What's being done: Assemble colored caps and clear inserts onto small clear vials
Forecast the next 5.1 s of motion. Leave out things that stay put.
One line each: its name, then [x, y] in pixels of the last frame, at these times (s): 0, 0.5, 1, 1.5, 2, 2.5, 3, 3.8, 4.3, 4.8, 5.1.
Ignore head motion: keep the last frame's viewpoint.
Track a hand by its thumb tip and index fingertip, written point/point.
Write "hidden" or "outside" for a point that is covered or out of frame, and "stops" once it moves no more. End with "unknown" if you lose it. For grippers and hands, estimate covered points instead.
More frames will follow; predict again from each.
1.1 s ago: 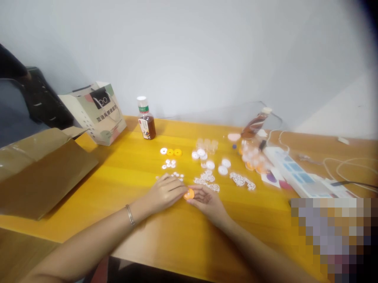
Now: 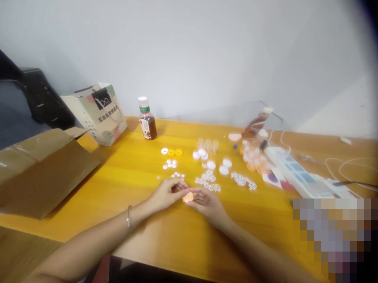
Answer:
orange round cap: [188, 197] [188, 198] [195, 188] [195, 187] [195, 186] [193, 187] [192, 188] [191, 188] [192, 189] [191, 189] [201, 183]
left hand: [188, 191]/[189, 190] [189, 193]/[189, 191] [173, 177]/[177, 175] [172, 177]/[173, 180] [173, 180]/[174, 182] [187, 191]/[190, 190] [189, 190]/[189, 191] [189, 189]/[187, 185] [190, 190]/[186, 188] [191, 191]/[186, 189] [190, 168]/[192, 166]
right hand: [188, 204]/[188, 193] [188, 204]/[187, 193] [194, 192]/[196, 184] [194, 192]/[196, 181] [194, 191]/[196, 181] [193, 193]/[194, 183] [191, 194]/[192, 185] [192, 193]/[193, 184] [192, 192]/[194, 186] [191, 195]/[193, 186] [200, 187]/[203, 178]

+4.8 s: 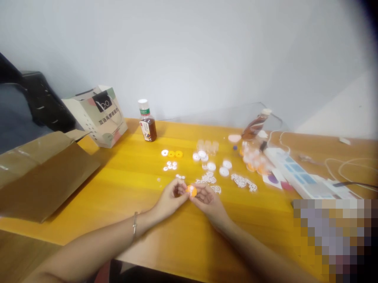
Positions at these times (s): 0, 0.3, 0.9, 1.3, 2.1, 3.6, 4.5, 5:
orange round cap: [192, 191] [201, 184] [207, 182] [206, 181] [206, 184] hidden hidden hidden
white round disc insert: [201, 154] [201, 154] [198, 166] [196, 177] [199, 182] [196, 190] [196, 192] [196, 193]
left hand: [191, 192]/[186, 191] [190, 170]/[192, 168] [201, 155]/[201, 157] [193, 175]/[193, 173] [200, 187]/[201, 176] [197, 197]/[204, 183] [195, 197]/[201, 187] [196, 199]/[201, 190]
right hand: [191, 197]/[193, 187] [200, 189]/[203, 180] [205, 188]/[208, 178] [205, 186]/[208, 177] [203, 190]/[206, 181] [201, 196]/[201, 189] [199, 195]/[202, 186] [198, 194]/[201, 189]

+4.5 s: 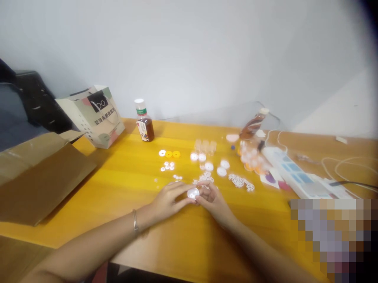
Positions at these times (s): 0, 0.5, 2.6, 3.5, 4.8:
white round disc insert: [193, 193] [192, 194] [187, 204] [186, 208] [186, 208]
small white printed cutout: hidden hidden [232, 178] [194, 189] [198, 186]
left hand: [192, 198]/[198, 188] [193, 201]/[197, 191] [186, 202]/[186, 204] [195, 193]/[195, 189] [188, 182]/[190, 176]
right hand: [196, 196]/[199, 187] [195, 195]/[198, 190] [232, 177]/[230, 175] [198, 187]/[197, 192] [200, 187]/[198, 186]

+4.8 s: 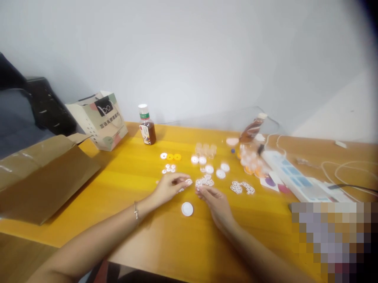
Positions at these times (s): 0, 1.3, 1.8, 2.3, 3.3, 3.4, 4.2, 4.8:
small white printed cutout: [198, 188] [192, 189] [192, 190] [192, 192] [193, 197] [193, 196] [192, 196] [193, 192]
left hand: [189, 183]/[191, 178] [190, 194]/[193, 185] [191, 193]/[194, 187] [191, 188]/[193, 187] [190, 192]/[195, 196] [189, 192]/[196, 192] [192, 189]/[193, 188] [185, 184]/[186, 184]
right hand: [200, 188]/[199, 188] [196, 192]/[191, 191] [196, 192]/[191, 193] [195, 193]/[191, 193] [195, 197]/[195, 202] [195, 199]/[196, 200] [195, 200]/[196, 201] [197, 195]/[196, 197]

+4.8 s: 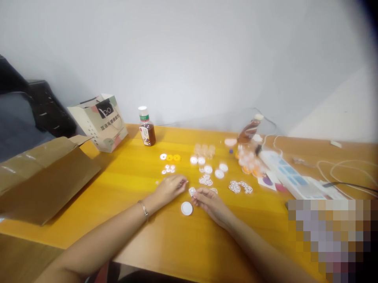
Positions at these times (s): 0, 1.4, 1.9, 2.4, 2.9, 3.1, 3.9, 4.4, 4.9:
small white printed cutout: [192, 191] [192, 186] [192, 184] [192, 183] [189, 184] [190, 184] [190, 184] [191, 183] [189, 186]
small white printed cutout: hidden [187, 183] [188, 182] [183, 175] [188, 183] [189, 183] [189, 184] [190, 182] [188, 185]
left hand: [184, 184]/[186, 184] [187, 183]/[186, 179] [188, 186]/[188, 179] [183, 180]/[183, 173] [186, 187]/[191, 179] [186, 188]/[190, 180] [187, 188]/[191, 181] [187, 187]/[190, 181] [187, 187]/[192, 184]
right hand: [196, 194]/[196, 196] [193, 187]/[191, 187] [193, 188]/[193, 188] [194, 185]/[192, 187] [194, 186]/[191, 184] [195, 186]/[191, 184] [195, 185]/[192, 184] [194, 187]/[193, 184] [192, 188]/[192, 185]

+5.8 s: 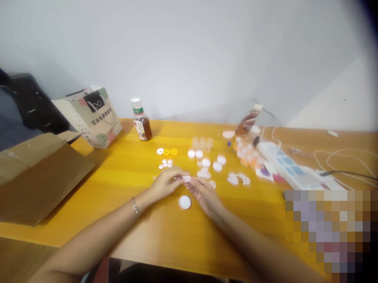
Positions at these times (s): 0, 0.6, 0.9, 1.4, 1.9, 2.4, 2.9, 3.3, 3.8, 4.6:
white round disc insert: [185, 202] [185, 202] [185, 202] [186, 194] [187, 196] [189, 187] [191, 183] [192, 182] [191, 183] [189, 186]
small white printed cutout: [187, 178] [187, 177] [180, 174] [184, 190] [185, 185] [187, 181] [189, 177] [190, 175] hidden hidden
small white printed cutout: [185, 178] [186, 177] [179, 173] [183, 190] [185, 185] [186, 181] [189, 177] [190, 175] hidden hidden
small clear vial: [196, 142] [196, 142] [196, 142] [196, 142] [196, 142] [196, 142] [196, 142] [195, 142] [189, 177] [188, 181]
left hand: [185, 181]/[189, 176] [188, 177]/[188, 172] [181, 175]/[180, 168] [185, 192]/[185, 191] [187, 194]/[188, 198] [187, 184]/[186, 182] [198, 147]/[194, 143] [197, 144]/[194, 142] [187, 176]/[187, 170] [186, 179]/[190, 175]
right hand: [192, 180]/[190, 178] [191, 179]/[190, 180] [184, 218]/[184, 191] [185, 200]/[189, 194] [186, 199]/[189, 196] [186, 192]/[186, 185] [189, 187]/[188, 179] [190, 187]/[188, 178] [188, 187]/[186, 181] [188, 188]/[188, 191]

